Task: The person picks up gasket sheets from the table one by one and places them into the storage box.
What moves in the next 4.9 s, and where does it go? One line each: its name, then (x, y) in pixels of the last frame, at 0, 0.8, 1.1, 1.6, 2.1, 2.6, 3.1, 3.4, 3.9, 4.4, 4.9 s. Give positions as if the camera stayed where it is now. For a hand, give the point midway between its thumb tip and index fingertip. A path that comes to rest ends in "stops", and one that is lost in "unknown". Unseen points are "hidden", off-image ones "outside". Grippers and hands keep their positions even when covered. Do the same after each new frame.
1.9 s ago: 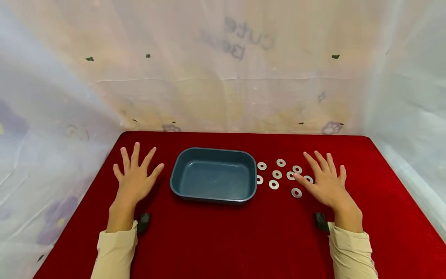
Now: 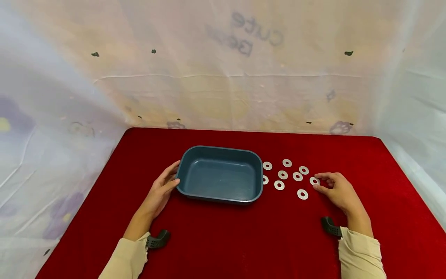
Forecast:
silver ring gasket: (315, 181) (315, 181) (315, 180) (315, 180) (315, 180) (318, 175) (318, 174) (317, 172) (311, 171) (304, 173) (297, 173)
right hand: (312, 183) (310, 180) (311, 180) (311, 181) (311, 180) (313, 177) (314, 175) (312, 174) (306, 173) (300, 175) (295, 175)

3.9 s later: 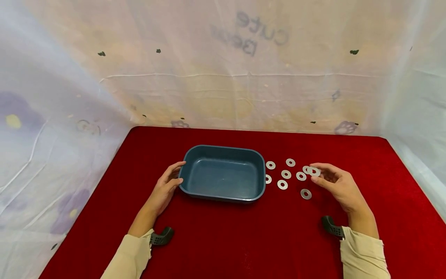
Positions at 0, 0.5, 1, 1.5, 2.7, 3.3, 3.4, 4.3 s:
silver ring gasket: (314, 171) (307, 173) (300, 173) (296, 174) (268, 185) (264, 187) (263, 187) (254, 186)
right hand: (310, 173) (304, 175) (298, 175) (292, 176) (265, 188) (260, 190) (260, 190) (249, 190)

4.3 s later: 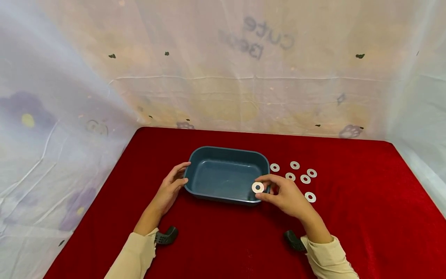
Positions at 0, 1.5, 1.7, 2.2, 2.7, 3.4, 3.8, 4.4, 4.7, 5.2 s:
silver ring gasket: (258, 188) (249, 197) stops
silver ring gasket: (272, 181) (272, 181) (272, 181) (272, 181) (271, 191) (273, 194) (273, 195) (276, 192) (280, 186) (291, 178)
right hand: (253, 191) (274, 183) (273, 185) (270, 186) (268, 191) (268, 197) (269, 198) (271, 196) (275, 190) (286, 182)

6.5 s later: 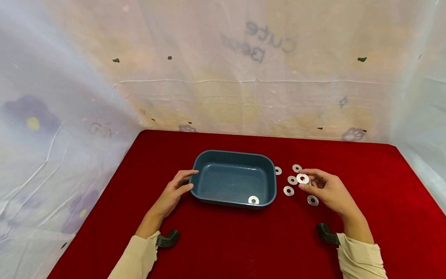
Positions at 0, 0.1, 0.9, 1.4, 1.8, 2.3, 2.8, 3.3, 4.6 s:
silver ring gasket: (302, 179) (303, 179) (302, 177) (282, 182) (271, 186) (269, 184) (259, 192) stops
right hand: (298, 180) (299, 180) (297, 179) (277, 184) (267, 189) (264, 186) (267, 183) (295, 179) (312, 202)

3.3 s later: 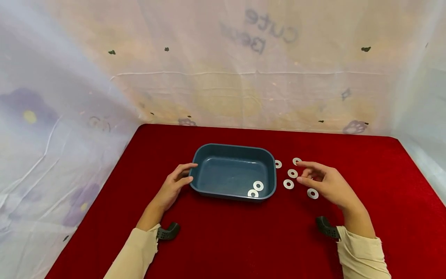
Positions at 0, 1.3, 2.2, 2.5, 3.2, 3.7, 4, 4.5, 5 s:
silver ring gasket: (313, 194) (313, 194) (309, 195) (309, 196) (309, 195) (310, 187) (311, 183) (313, 180) (314, 178)
right hand: (295, 174) (312, 196) (310, 198) (306, 199) (306, 198) (307, 190) (307, 186) (309, 183) (310, 180)

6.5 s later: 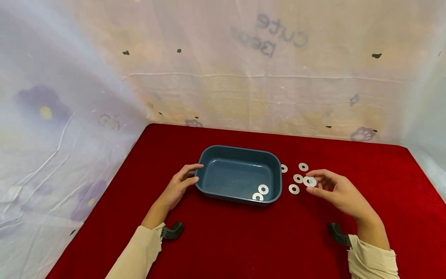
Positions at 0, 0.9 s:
silver ring gasket: (309, 181) (290, 185)
right hand: (306, 185) (288, 188)

